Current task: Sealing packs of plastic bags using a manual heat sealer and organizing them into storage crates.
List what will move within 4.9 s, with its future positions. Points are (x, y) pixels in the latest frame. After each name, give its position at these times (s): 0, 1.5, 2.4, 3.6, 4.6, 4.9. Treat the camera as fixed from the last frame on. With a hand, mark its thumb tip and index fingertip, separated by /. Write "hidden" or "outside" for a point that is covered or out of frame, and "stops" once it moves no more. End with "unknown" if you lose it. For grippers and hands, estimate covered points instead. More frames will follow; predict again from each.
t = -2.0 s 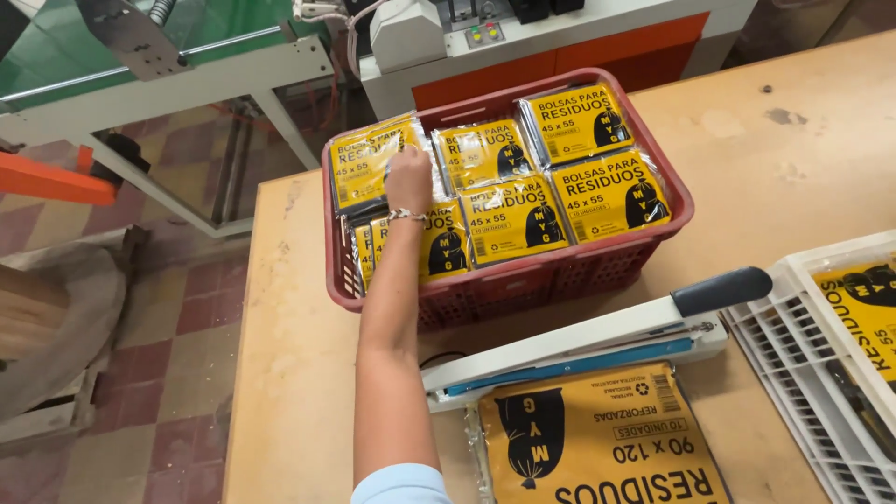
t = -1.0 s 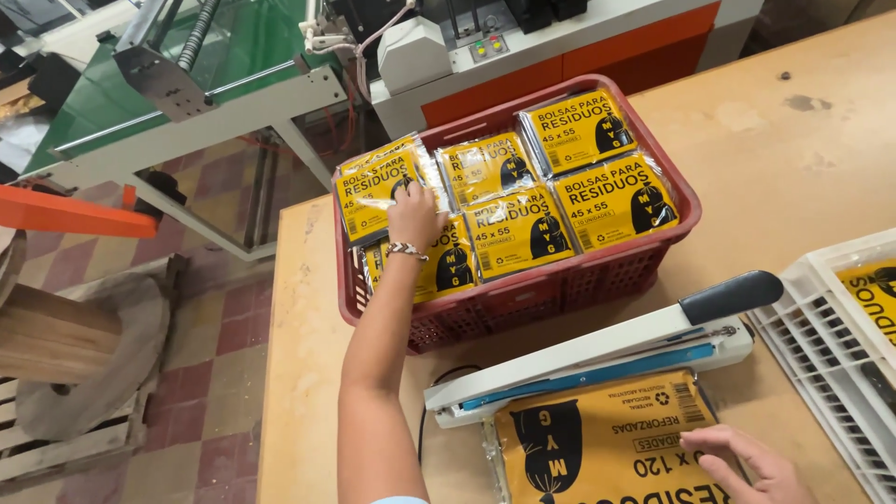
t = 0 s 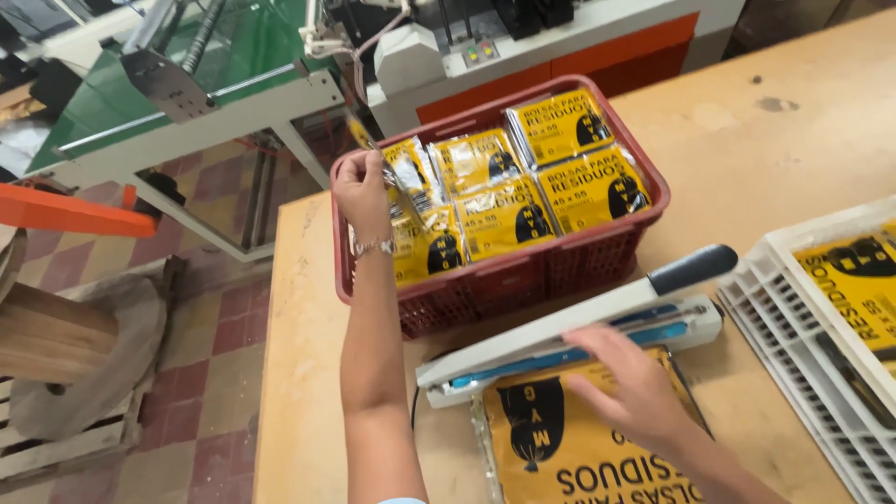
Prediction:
white manual heat sealer with black handle: (571, 329) (571, 329) (571, 329) (569, 352) stops
small yellow pack of trash bags: (384, 171) (617, 405) (628, 390) stops
small yellow pack of trash bags: hidden (533, 433) (527, 414) (523, 419) (529, 413) (527, 422)
left hand: (375, 153)/(383, 166) (490, 424)/(488, 422) (581, 424)/(547, 388) (638, 457)/(607, 396) (551, 431)/(534, 413) (499, 425)/(469, 412)
right hand: (565, 379)/(559, 340) (645, 378)/(639, 371) (580, 419)/(579, 367) (603, 321)/(628, 307) (605, 328)/(614, 302) (604, 331)/(612, 303)

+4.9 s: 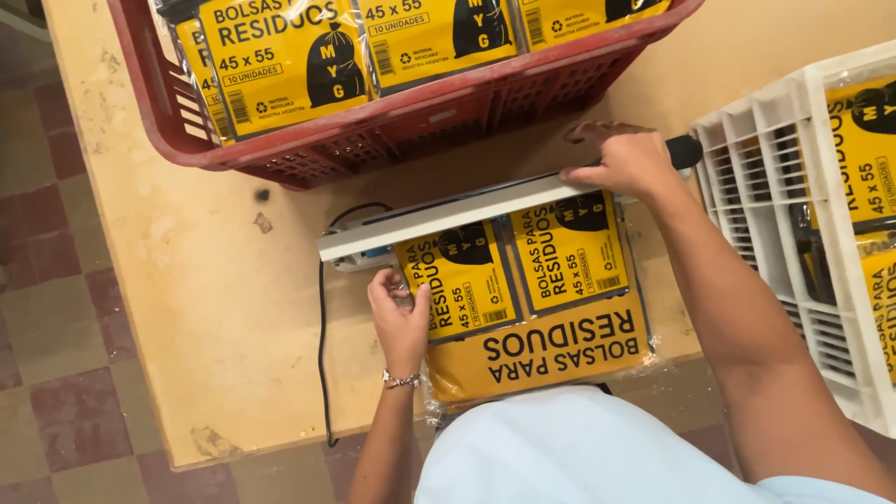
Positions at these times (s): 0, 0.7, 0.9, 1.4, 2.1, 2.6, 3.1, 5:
white manual heat sealer with black handle: (507, 204) (505, 202) (506, 203) (517, 230) (562, 224) stops
small yellow pack of trash bags: (570, 249) (570, 249) (570, 249) (570, 249) (563, 248) (586, 317) (496, 326) hidden
small yellow pack of trash bags: (458, 280) (457, 280) (458, 282) (458, 281) (494, 324) (527, 372) hidden hidden
left hand: (426, 287)/(391, 272) (430, 285)/(413, 277) (432, 286)/(414, 279) (432, 284)/(427, 282) (468, 322)/(447, 302) (530, 290)/(527, 284) (476, 308)/(435, 298) (395, 26)/(368, 38)
right hand: (559, 179)/(573, 140) (560, 174)/(571, 153) (563, 177)/(570, 156) (617, 155)/(609, 165) (597, 234)/(608, 231) (628, 312)/(648, 315) (534, 328)/(538, 309) (867, 251)/(875, 220)

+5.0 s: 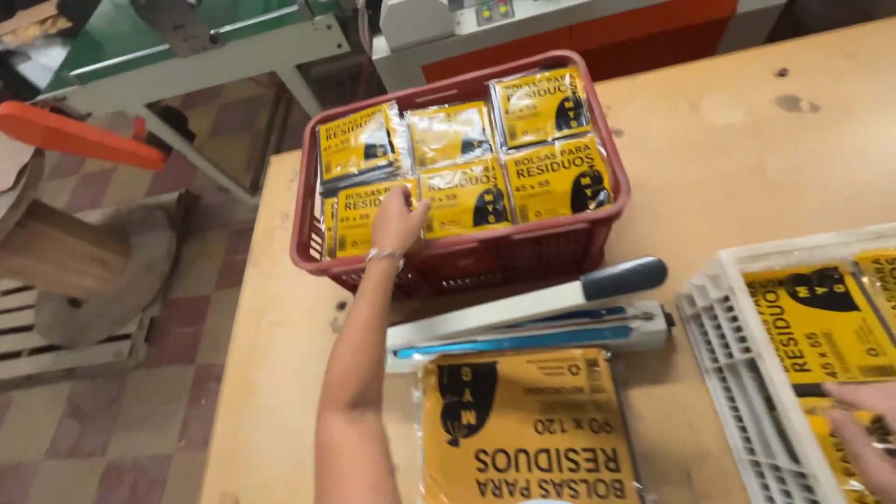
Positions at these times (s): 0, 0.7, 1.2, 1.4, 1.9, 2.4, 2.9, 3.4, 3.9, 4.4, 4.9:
white manual heat sealer with black handle: (525, 316) (525, 316) (525, 316) (525, 316) (525, 316) (525, 316) (525, 316) (525, 316) (525, 316) (503, 313) (498, 331)
small yellow pack of trash bags: (465, 199) (469, 201) (457, 210) (452, 321) (494, 455) (497, 467) (550, 400) (561, 389) (555, 378) stops
small yellow pack of trash bags: hidden hidden hidden hidden hidden hidden (473, 415) (468, 394) (458, 386) stops
left hand: (430, 200)/(415, 205) (473, 195)/(466, 176) (438, 225)/(438, 205) (423, 329)/(401, 321) (448, 415)/(466, 423) (442, 423)/(463, 418) (430, 364)/(434, 378) (456, 377)/(441, 358) (508, 405)/(485, 361) (567, 449)/(557, 376) (568, 439)/(555, 377)
right hand: (829, 409)/(832, 381) (727, 496)/(734, 467) (530, 375)/(529, 346) (495, 363)/(519, 305) (528, 423)/(516, 425) (534, 440)/(528, 440) (567, 346)/(569, 345) (539, 390)/(552, 358) (510, 403)/(517, 352) (533, 286)/(546, 286) (551, 310)/(587, 309)

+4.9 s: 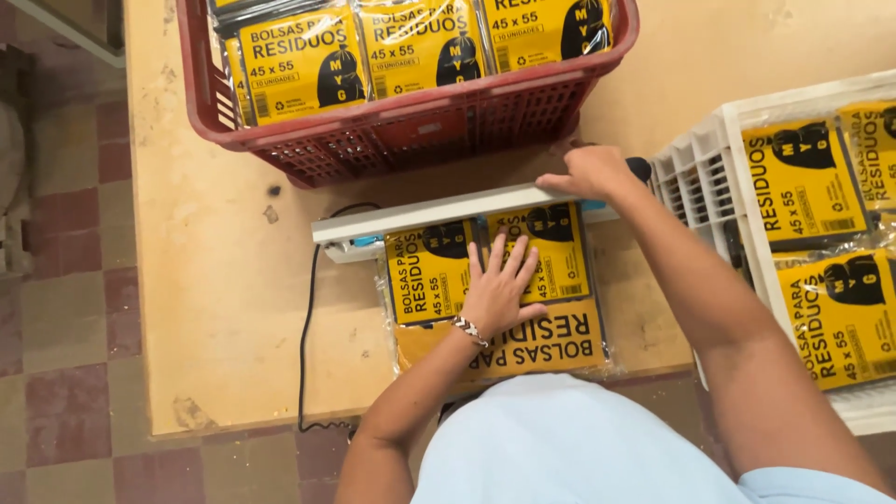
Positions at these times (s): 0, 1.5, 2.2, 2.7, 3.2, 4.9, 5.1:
small yellow pack of trash bags: (434, 272) (436, 273) (438, 274) (455, 300) (590, 279) hidden hidden
small yellow pack of trash bags: (546, 31) (546, 31) (546, 31) (546, 31) (546, 31) (546, 31) (555, 6)
left hand: (551, 310)/(537, 252) (406, 269)/(390, 264) (421, 270)/(396, 261) (431, 299)/(429, 287) (550, 263)/(531, 234) outside outside
right hand: (537, 182)/(572, 178) (536, 186)/(548, 151) (534, 179)/(544, 152) (552, 249)/(575, 230) (651, 300)/(637, 264) (731, 312)/(788, 267) (679, 321)/(722, 272)

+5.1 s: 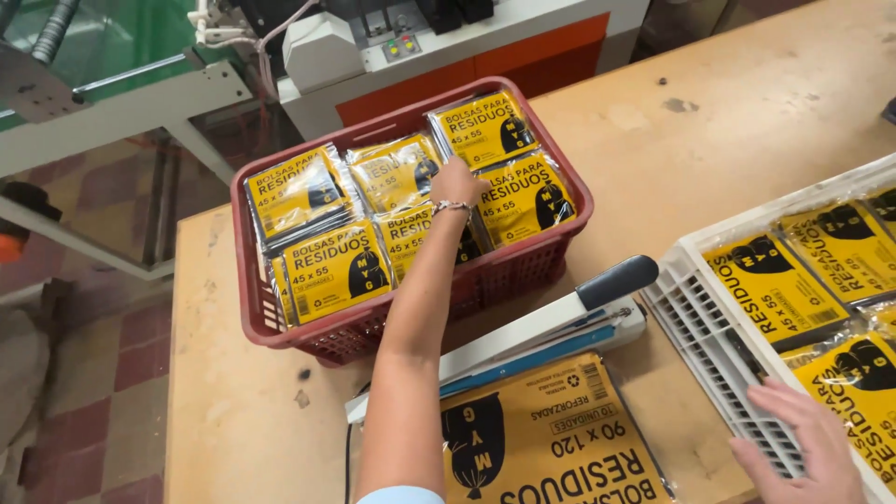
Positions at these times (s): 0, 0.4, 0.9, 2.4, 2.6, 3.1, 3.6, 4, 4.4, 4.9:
white manual heat sealer with black handle: (507, 343) (507, 343) (507, 343) (507, 343) (507, 343) (507, 343) (507, 343) (501, 359) stops
small yellow pack of trash bags: (524, 197) (526, 198) (536, 281) (557, 403) (564, 400) stops
left hand: (488, 182)/(470, 184) (500, 179)/(468, 176) (493, 321)/(460, 289) (539, 441)/(499, 408) (530, 441)/(490, 405) (528, 416)/(504, 376) (590, 460)/(565, 395) (596, 457)/(566, 394) (602, 445)/(570, 386) (568, 401)/(553, 371)
right hand: (727, 446)/(745, 388) (680, 440)/(682, 394) (610, 373)/(585, 325) (525, 427)/(518, 390) (538, 424)/(527, 380) (529, 398)/(509, 364) (536, 344)/(533, 335) (544, 325)/(559, 305) stops

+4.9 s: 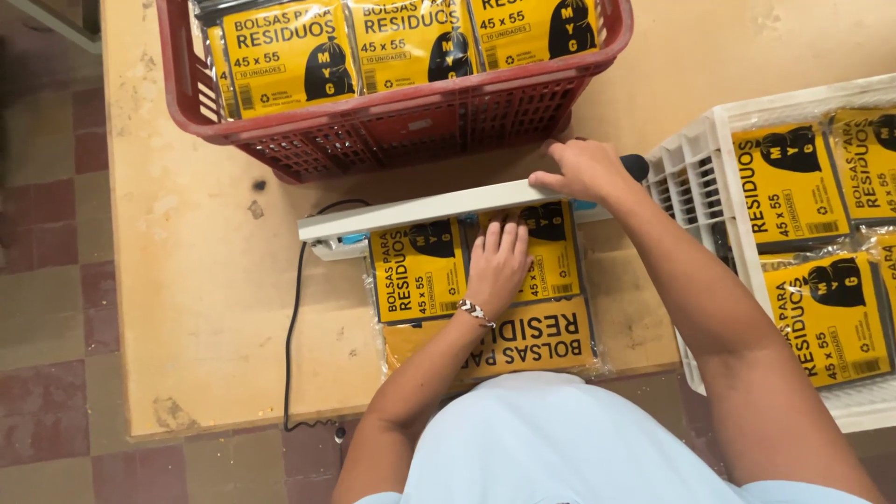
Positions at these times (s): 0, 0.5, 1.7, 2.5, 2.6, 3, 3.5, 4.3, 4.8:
white manual heat sealer with black handle: (470, 204) (467, 206) (470, 209) (470, 207) (474, 205) (471, 202) (471, 182) stops
small yellow pack of trash bags: (529, 253) (528, 253) (528, 253) (528, 253) (528, 253) (528, 253) (534, 230) hidden hidden
small yellow pack of trash bags: (417, 270) (417, 270) (423, 273) (425, 271) (427, 270) (430, 261) (467, 264) (863, 199) (848, 159)
left hand: (531, 257)/(524, 225) (506, 275)/(494, 258) (388, 266)/(383, 263) (384, 271)/(383, 262) (387, 266)/(381, 259) (393, 262)/(376, 249) (447, 282)/(433, 252) (791, 288)/(810, 252) unknown
right hand: (529, 176)/(550, 160) (520, 179)/(561, 181) (527, 183)/(535, 164) (524, 182)/(539, 173) (530, 183)/(556, 180) (555, 155)/(553, 167) (544, 229)/(552, 228) outside outside

